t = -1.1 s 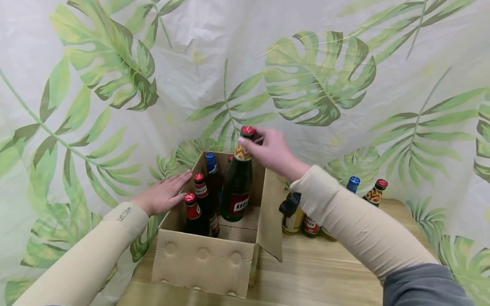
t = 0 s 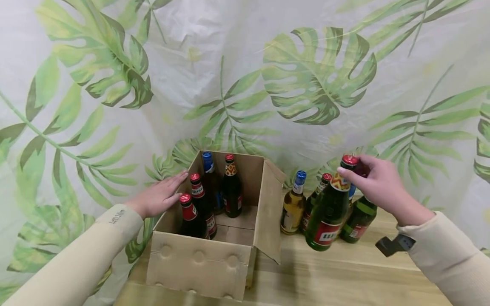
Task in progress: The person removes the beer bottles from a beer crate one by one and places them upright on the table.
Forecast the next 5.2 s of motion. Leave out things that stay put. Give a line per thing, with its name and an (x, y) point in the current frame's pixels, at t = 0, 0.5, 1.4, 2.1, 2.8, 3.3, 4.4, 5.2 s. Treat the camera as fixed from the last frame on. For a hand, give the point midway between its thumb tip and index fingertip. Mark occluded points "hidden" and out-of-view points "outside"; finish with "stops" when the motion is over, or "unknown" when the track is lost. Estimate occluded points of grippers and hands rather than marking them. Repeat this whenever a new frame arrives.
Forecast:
green beer bottle with yellow patterned neck: (329, 210) (365, 229) (402, 233) (396, 221) (388, 210) (383, 209) (371, 205) (371, 205)
right hand: (335, 171) (368, 197) (420, 198) (414, 194) (398, 188) (390, 187) (354, 139) (225, 144)

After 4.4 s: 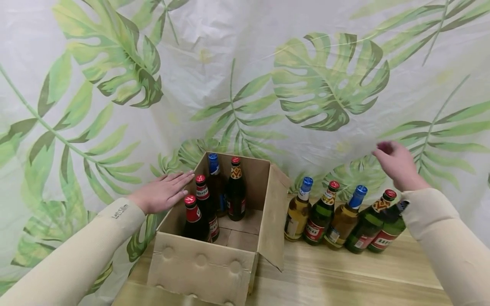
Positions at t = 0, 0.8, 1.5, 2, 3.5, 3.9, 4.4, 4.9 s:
green beer bottle with yellow patterned neck: (236, 192) (236, 192) (235, 193) (236, 195) (310, 195) (311, 217) (309, 227) (307, 229)
right hand: (363, 147) (232, 146) (222, 167) (226, 161) (308, 147) (311, 182) (305, 198) (301, 202)

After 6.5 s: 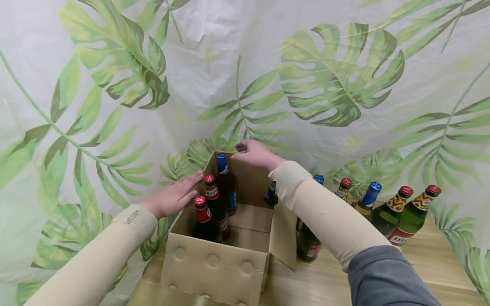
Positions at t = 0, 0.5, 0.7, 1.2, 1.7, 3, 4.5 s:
clear beer bottle with blue cap: (227, 185) (227, 185) (225, 186) (226, 186) (230, 191) (272, 170) (363, 237)
right hand: (225, 152) (215, 156) (213, 159) (214, 163) (218, 167) (257, 103) (357, 197)

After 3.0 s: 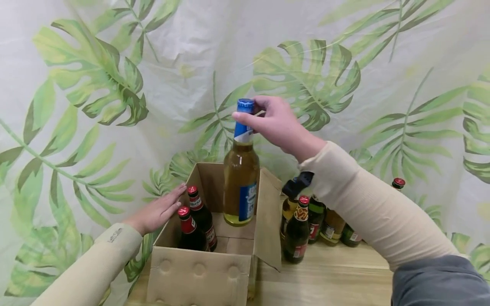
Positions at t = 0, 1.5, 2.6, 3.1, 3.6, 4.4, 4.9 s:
clear beer bottle with blue cap: (241, 172) (332, 228) (328, 233) (323, 231) (320, 232) (312, 221) (312, 221)
right hand: (228, 113) (329, 194) (325, 200) (320, 200) (315, 203) (232, 178) (188, 185)

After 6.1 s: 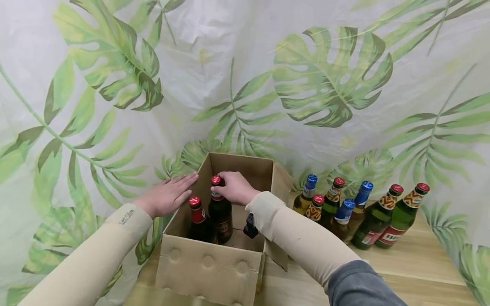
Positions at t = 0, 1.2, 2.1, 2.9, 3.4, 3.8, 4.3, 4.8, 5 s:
green beer bottle with white and red neck: (220, 212) (287, 166) (343, 234) (368, 253) (370, 247) (368, 240) stops
right hand: (206, 185) (282, 103) (342, 189) (369, 216) (371, 216) (367, 211) (363, 207) (363, 206) (360, 199)

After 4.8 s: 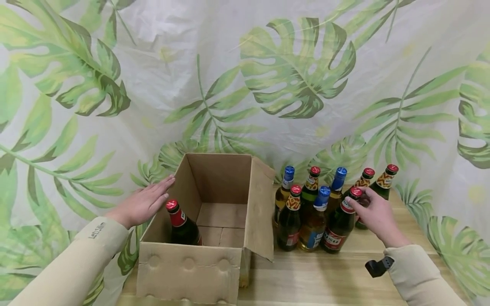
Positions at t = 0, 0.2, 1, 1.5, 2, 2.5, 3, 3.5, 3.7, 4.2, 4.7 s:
green beer bottle with red neck: (183, 228) (183, 228) (183, 228) (183, 228) (185, 232) (203, 214) (227, 183) (262, 168) (288, 170) (341, 230) (368, 241)
right hand: (338, 194) (335, 187) (193, 189) (165, 205) (168, 220) (186, 185) (223, 138) (274, 110) (297, 113) (348, 178) (377, 202)

